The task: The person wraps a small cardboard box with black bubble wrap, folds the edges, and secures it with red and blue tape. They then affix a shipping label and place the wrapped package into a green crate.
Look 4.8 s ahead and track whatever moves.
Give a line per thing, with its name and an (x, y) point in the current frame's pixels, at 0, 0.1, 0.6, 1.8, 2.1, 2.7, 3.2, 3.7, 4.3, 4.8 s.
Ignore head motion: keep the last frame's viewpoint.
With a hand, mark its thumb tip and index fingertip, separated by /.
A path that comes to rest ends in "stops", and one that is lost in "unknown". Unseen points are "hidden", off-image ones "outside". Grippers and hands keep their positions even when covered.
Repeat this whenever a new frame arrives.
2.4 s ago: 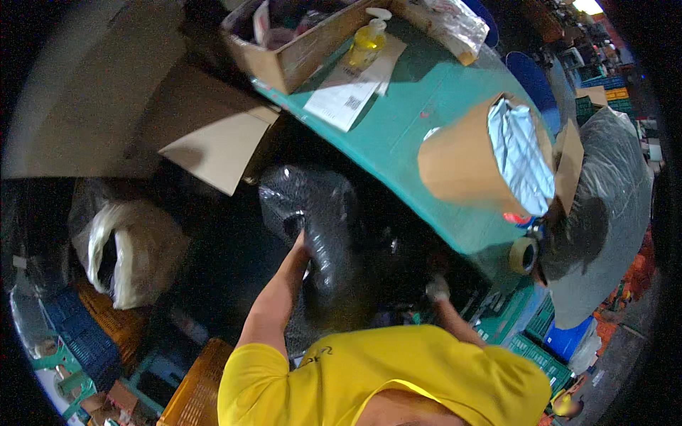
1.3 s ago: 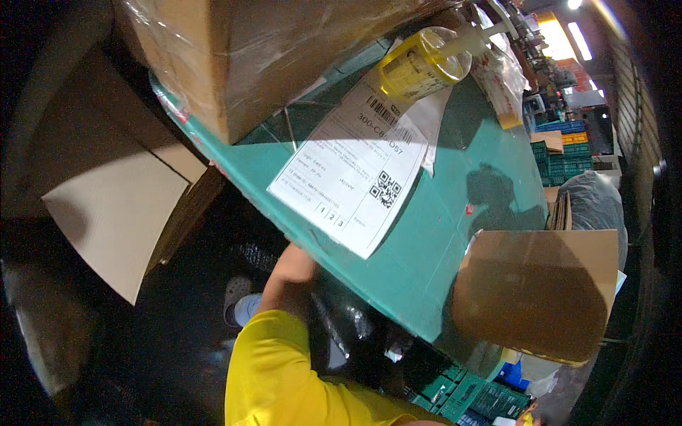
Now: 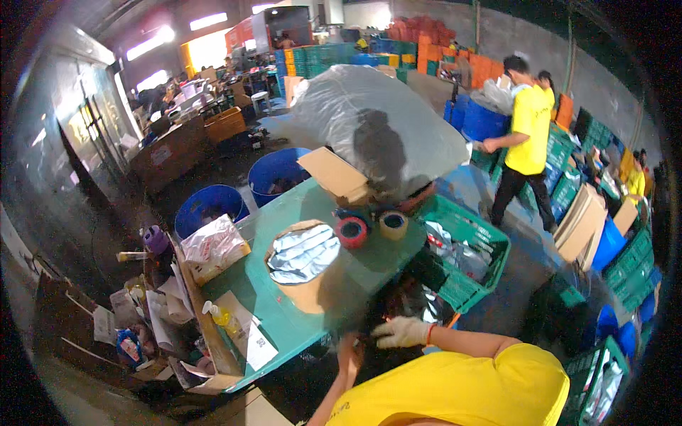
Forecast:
black bubble wrap sheet: (368, 351) (375, 354) (464, 336) (448, 345) (446, 291) (286, 229) (273, 252) (254, 248) (250, 235) (262, 251)
cardboard-wrapped bundle of silver pouches: (306, 266) (306, 266) (306, 266) (306, 266) (306, 266) (306, 266) (306, 266) (306, 266) (313, 266) (382, 316)
left hand: (365, 343)/(357, 332) (363, 337)/(354, 326) (433, 343)/(439, 329) (374, 350)/(386, 333) (384, 340)/(394, 311) (222, 234)/(215, 224) (238, 255)/(231, 248) (264, 293)/(257, 278) (280, 242)/(289, 240) (328, 271)/(330, 270)
right hand: (381, 342)/(379, 332) (384, 336)/(381, 325) (471, 323)/(470, 314) (504, 321)/(506, 315) (536, 151)/(539, 134) (246, 182)/(242, 175) (275, 241)/(271, 231) (353, 241)/(343, 234) (340, 278)/(347, 265) (409, 321)/(413, 313)

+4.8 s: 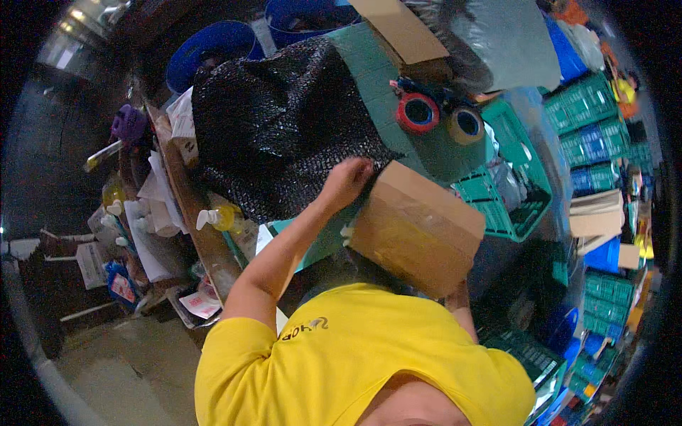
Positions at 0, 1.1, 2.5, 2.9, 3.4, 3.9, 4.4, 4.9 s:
black bubble wrap sheet: (282, 128) (281, 98) (279, 109) (305, 152) (319, 159) (319, 159) (319, 159) (339, 209)
cardboard-wrapped bundle of silver pouches: (416, 229) (321, 163) (323, 162) (386, 229) (414, 232) (311, 110) (348, 174) (348, 174)
right hand: (443, 249)/(448, 238) (361, 139)/(367, 132) (360, 135)/(350, 122) (430, 194)/(417, 184) (472, 194)/(460, 184) (360, 89)/(352, 81) (456, 178)/(461, 177) (437, 198)/(432, 192)

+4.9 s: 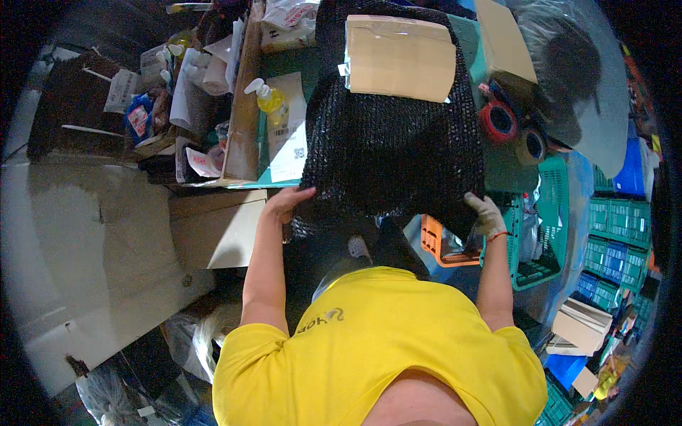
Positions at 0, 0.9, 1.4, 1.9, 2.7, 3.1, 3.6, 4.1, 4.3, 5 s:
black bubble wrap sheet: (389, 133) (418, 226) (413, 140) (410, 149) (393, 185) (397, 188) (377, 63) stops
cardboard-wrapped bundle of silver pouches: (400, 59) (400, 59) (400, 59) (400, 59) (400, 59) (400, 59) (409, 120) stops
left hand: (315, 185)/(315, 183) (294, 291)/(299, 289) (223, 145)/(249, 142) (232, 183)/(248, 189) (329, 263)/(327, 262) (335, 256)/(327, 254) (389, 188)/(383, 171) (217, 83)/(214, 77) (226, 62)/(222, 66) (198, 68)/(188, 71)
right hand: (469, 195)/(467, 190) (508, 265)/(510, 253) (562, 156)/(550, 151) (560, 166)/(551, 163) (485, 249)/(495, 254) (502, 240)/(514, 245) (490, 122)/(498, 109) (485, 81)/(499, 67) (471, 70)/(486, 57) (486, 84)/(493, 71)

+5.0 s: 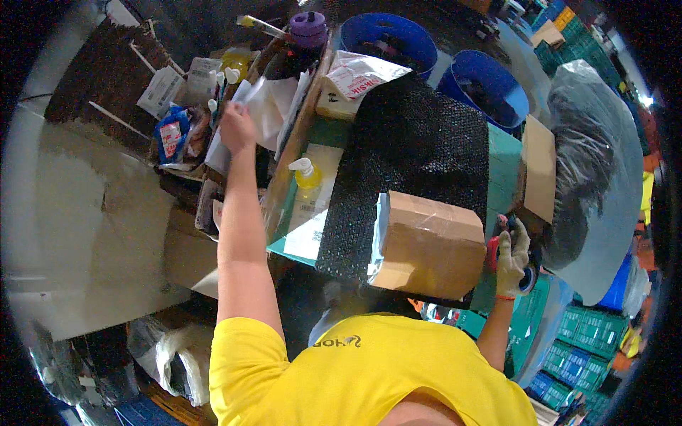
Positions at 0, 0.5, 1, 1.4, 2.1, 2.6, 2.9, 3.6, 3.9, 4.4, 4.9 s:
black bubble wrap sheet: (410, 170) (410, 170) (410, 170) (410, 170) (410, 170) (410, 170) (410, 170) (410, 170) (414, 165) (383, 268) (386, 284)
white foam sheet: (269, 106) (350, 196) (360, 327) (430, 332) (484, 314) (520, 253) (496, 179) hidden hidden hidden hidden
left hand: (248, 106)/(237, 104) (282, 89)/(279, 36) (330, 306)/(342, 273) (404, 310)/(413, 300) (431, 306)/(451, 281) (440, 222)/(436, 195) (406, 277)/(417, 230) (441, 190)/(427, 171) (323, 277)/(319, 276) (319, 312)/(316, 305) (298, 330)/(296, 326)
right hand: (507, 233)/(518, 220) (471, 256)/(542, 190) (378, 316)/(372, 307) (458, 333)/(457, 296) (472, 321)/(462, 305) (507, 261)/(505, 251) (496, 191)/(492, 182) (481, 285)/(481, 280) (455, 305)/(454, 301) (439, 335)/(437, 330) (433, 364)/(436, 353)

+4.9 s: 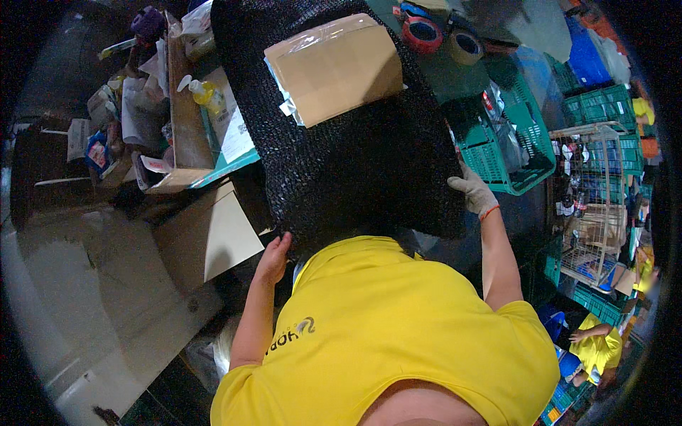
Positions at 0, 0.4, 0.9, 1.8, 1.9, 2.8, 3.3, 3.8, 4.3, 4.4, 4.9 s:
black bubble wrap sheet: (352, 144) (357, 150) (349, 143) (319, 88) (314, 88) (340, 104) (330, 79) (326, 72) (337, 87) (337, 87) (335, 92)
left hand: (292, 232)/(293, 235) (292, 246)/(281, 249) (181, 145)/(208, 144) (245, 69)/(268, 78) (246, 72)/(270, 79) (294, 88)/(306, 103) (305, 20)/(302, 26) (300, 30)/(296, 31) (323, 69)/(318, 47) (328, 91)/(322, 57) (322, 100)/(318, 54)
right hand: (450, 176)/(446, 168) (462, 182)/(460, 183) (462, 110)/(463, 88) (348, 43)/(335, 44) (351, 42)/(338, 44) (372, 17)/(384, 22) (306, 10)/(316, 11) (303, 24)/(303, 3) (345, 118)/(336, 94) (368, 112)/(361, 96) (434, 48)/(445, 49)

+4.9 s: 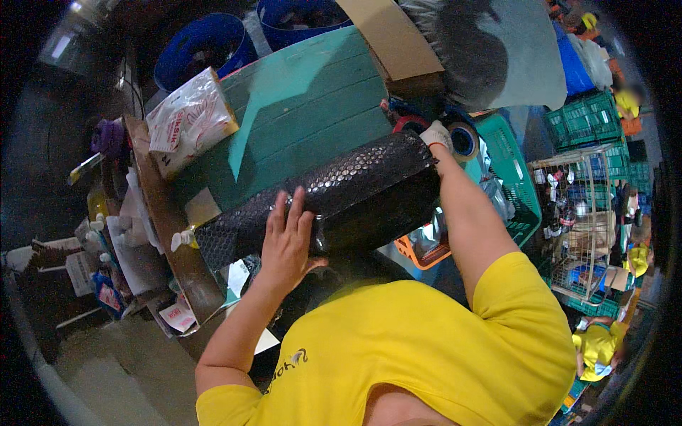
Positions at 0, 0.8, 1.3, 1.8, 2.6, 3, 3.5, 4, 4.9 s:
black bubble wrap sheet: (325, 208) (316, 269) (303, 208) (279, 115) (288, 121) (312, 172) (301, 190) (287, 148) (315, 173)
red tape roll in blue dispenser: (411, 126) (332, 179) (356, 246) (281, 98) (421, 165) stops
left hand: (321, 260)/(309, 213) (358, 294)/(360, 285) (321, 204)/(312, 157) (277, 153)/(265, 93) (282, 171)/(270, 122) (312, 200)/(311, 185) (249, 204)/(266, 213) (235, 159)/(235, 149) (284, 197)/(289, 157)
right hand: (422, 132)/(433, 128) (291, 157)/(323, 139) (336, 242)/(376, 191) (259, 85)/(287, 51) (440, 147)/(434, 142) (393, 217)/(406, 207) (322, 145)/(339, 127) (317, 106)/(309, 94) (322, 163)/(310, 144)

